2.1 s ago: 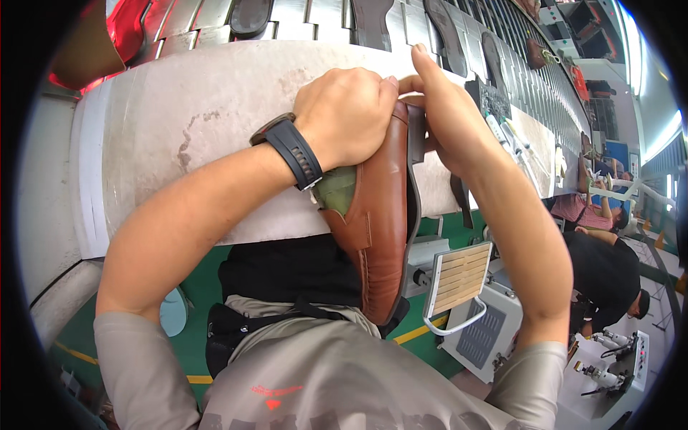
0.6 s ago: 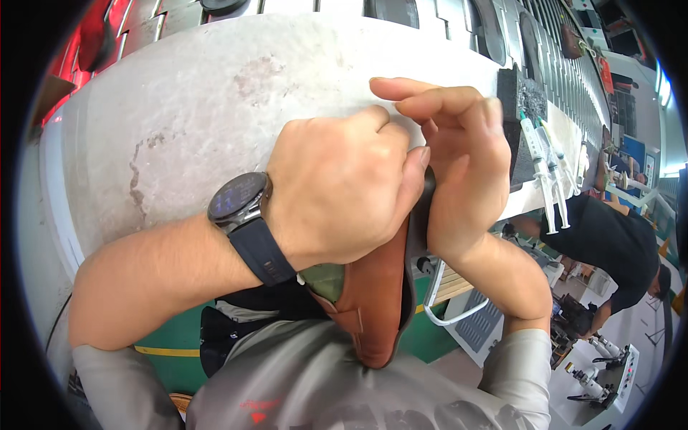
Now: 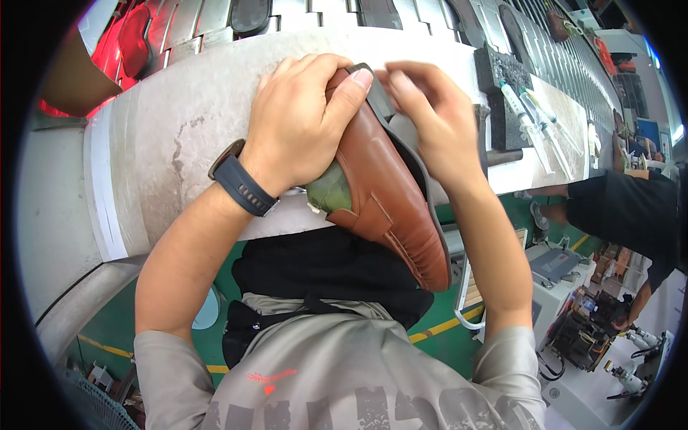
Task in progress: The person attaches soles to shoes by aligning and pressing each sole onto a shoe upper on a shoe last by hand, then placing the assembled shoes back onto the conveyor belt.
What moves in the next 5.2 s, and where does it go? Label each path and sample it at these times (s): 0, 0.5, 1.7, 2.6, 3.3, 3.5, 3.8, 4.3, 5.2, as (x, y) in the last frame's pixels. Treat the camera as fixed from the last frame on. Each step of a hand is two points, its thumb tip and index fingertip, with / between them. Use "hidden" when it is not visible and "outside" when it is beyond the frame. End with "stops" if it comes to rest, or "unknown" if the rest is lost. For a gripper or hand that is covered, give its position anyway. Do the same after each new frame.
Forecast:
brown leather shoe with dark sole on green last: (376, 183) (373, 179) (367, 182) (380, 186) (374, 227) (348, 258) (340, 268) (347, 257) (455, 388)
left hand: (359, 79)/(347, 67) (359, 84)/(345, 70) (353, 90)/(344, 71) (360, 76)/(361, 71) (379, 94)/(364, 109) (389, 154)/(350, 168) (348, 257)/(360, 190) (344, 255)/(354, 194) (402, 385)/outside
right hand: (397, 78)/(385, 74) (396, 270)/(431, 189) (399, 260)/(400, 160) (405, 141)/(411, 136) (399, 127)/(403, 167) (394, 207)/(394, 235) (385, 248)/(390, 263) (369, 262)/(390, 267) (547, 399)/(488, 339)

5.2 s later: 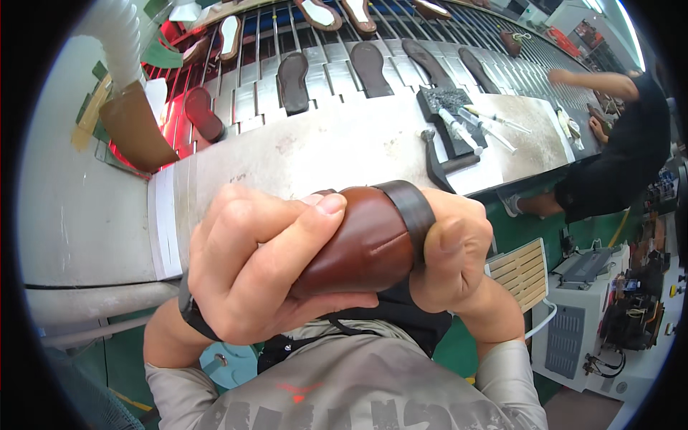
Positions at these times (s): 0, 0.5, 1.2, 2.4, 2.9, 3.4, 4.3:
brown leather shoe with dark sole on green last: (355, 242) (354, 198) (340, 197) (355, 192) (360, 221) (360, 220) (267, 79)
left hand: (357, 299)/(336, 196) (363, 261)/(385, 238) (358, 265)/(375, 255) (367, 265)/(376, 222) (368, 204)/(332, 127) (365, 191)/(356, 159) (310, 145)/(302, 149)
right hand: (426, 231)/(411, 246) (413, 241)/(432, 258) (388, 232)/(397, 256) (370, 269)/(392, 212) (367, 278)/(390, 240) (368, 284)/(391, 242) (268, 88)/(297, 89)

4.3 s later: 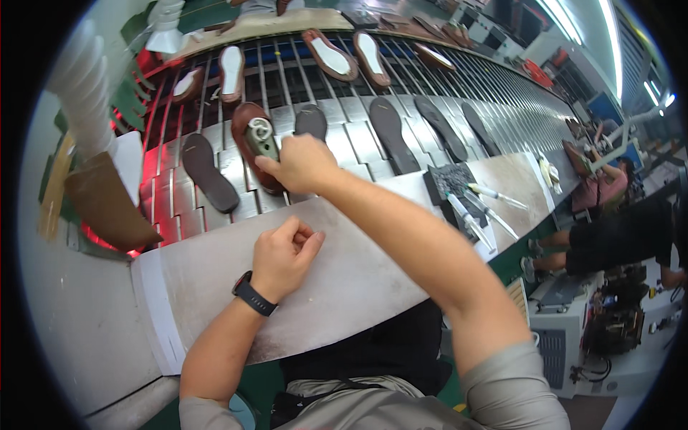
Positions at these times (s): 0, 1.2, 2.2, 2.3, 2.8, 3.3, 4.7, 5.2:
brown leather shoe with dark sole on green last: (258, 145) (279, 139) stops
brown leather shoe upper on green last: (433, 56) (433, 52) (485, 375) (423, 398) (398, 429) (335, 364) hidden hidden
dark brown rubber sole: (480, 127) hidden (393, 273) (358, 299) (338, 306) (390, 261) (347, 315) (345, 317)
left hand: (316, 236)/(306, 239) (307, 278)/(304, 274) (370, 340)/(393, 338) (359, 341)/(374, 335) (338, 345)/(326, 319) (266, 280)/(258, 210) (362, 421)/(342, 311) (348, 411)/(340, 318)
right hand: (262, 161)/(291, 159) (432, 72)/(451, 62) (419, 307)/(388, 288) (378, 316)/(352, 305) (357, 306)/(333, 311) (406, 276)/(387, 271) (352, 382)/(326, 376) (349, 382)/(324, 376)

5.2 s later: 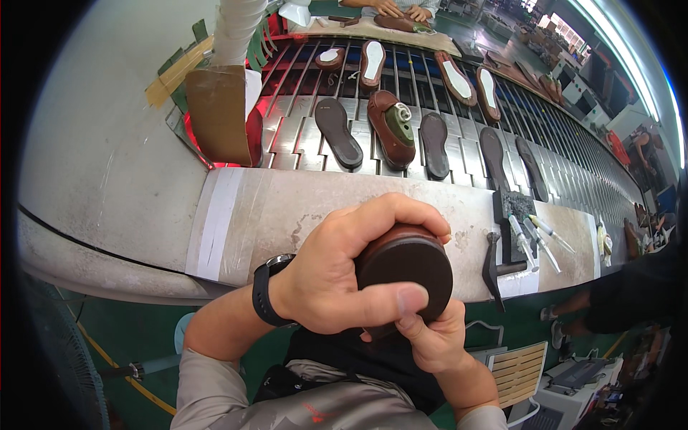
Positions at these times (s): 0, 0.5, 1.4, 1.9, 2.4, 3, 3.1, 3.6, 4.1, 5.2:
brown leather shoe upper on green last: (400, 234) (385, 250) (400, 224) (405, 226) (409, 223) (412, 222) (414, 223) (418, 223) (428, 220) (374, 256)
dark brown rubber sole: (406, 277) (406, 296) (442, 231) (440, 233) (439, 231) (446, 231) (448, 231) (451, 238) (450, 246) (357, 284)
left hand: (413, 307)/(433, 229) (401, 275)/(425, 244) (420, 253)/(426, 172) (415, 271)/(416, 165) (415, 258)/(422, 163) (424, 266)/(429, 171) (426, 265)/(432, 172) (435, 255)/(435, 200) (443, 248)/(428, 185) (333, 286)/(329, 281)
right hand: (400, 316)/(378, 306) (394, 319)/(372, 315) (430, 274)/(414, 258) (426, 266)/(414, 255) (428, 266)/(417, 255) (432, 267)/(420, 255) (434, 267)/(421, 255) (428, 277)/(417, 259) (414, 301)/(415, 277) (380, 288)/(391, 281)

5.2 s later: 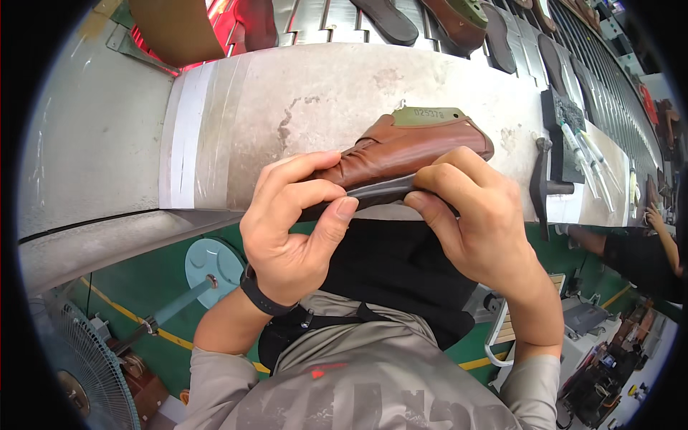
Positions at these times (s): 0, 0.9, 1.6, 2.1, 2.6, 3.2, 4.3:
brown leather shoe upper on green last: (403, 150) (394, 153) (376, 163) (366, 167) (372, 167) (374, 162) (538, 73)
dark brown rubber sole: (378, 195) (378, 197) (352, 209) (356, 209) (365, 206) (389, 192) (578, 171)
left hand: (341, 199)/(335, 191) (354, 206)/(342, 197) (327, 237)/(314, 180) (321, 225)/(308, 184) (337, 224)/(319, 184) (366, 203)/(324, 188) (518, 107)/(559, 2)
right hand: (412, 199)/(429, 189) (407, 187)/(433, 187) (395, 195)/(446, 185) (399, 194)/(426, 144) (399, 197)/(428, 147) (390, 201)/(424, 149) (567, 222)/(599, 100)

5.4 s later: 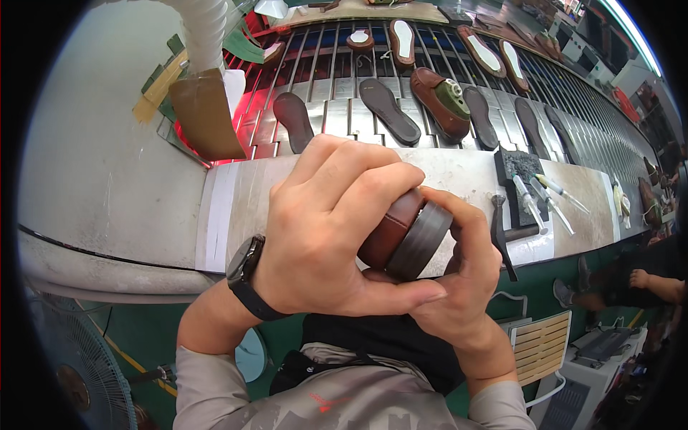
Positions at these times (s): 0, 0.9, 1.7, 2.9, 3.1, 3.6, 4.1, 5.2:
brown leather shoe upper on green last: (389, 228) (360, 269) (385, 232) (380, 235) (382, 235) (392, 226) (397, 227) (381, 217)
dark brown rubber sole: (421, 242) (379, 296) (383, 264) (393, 256) (395, 252) (408, 243) (413, 243) (380, 244)
left hand: (434, 286)/(414, 171) (393, 312)/(378, 232) (370, 290)/(363, 242) (380, 267)/(377, 202) (377, 260)/(379, 203) (376, 258)/(378, 202) (383, 259)/(381, 205) (297, 191)/(334, 197)
right hand: (363, 271)/(426, 186) (358, 293)/(388, 230) (389, 278)/(408, 247) (410, 257)/(412, 244) (406, 254)/(410, 242) (406, 254)/(414, 189) (422, 250)/(411, 194) (387, 234)/(409, 233)

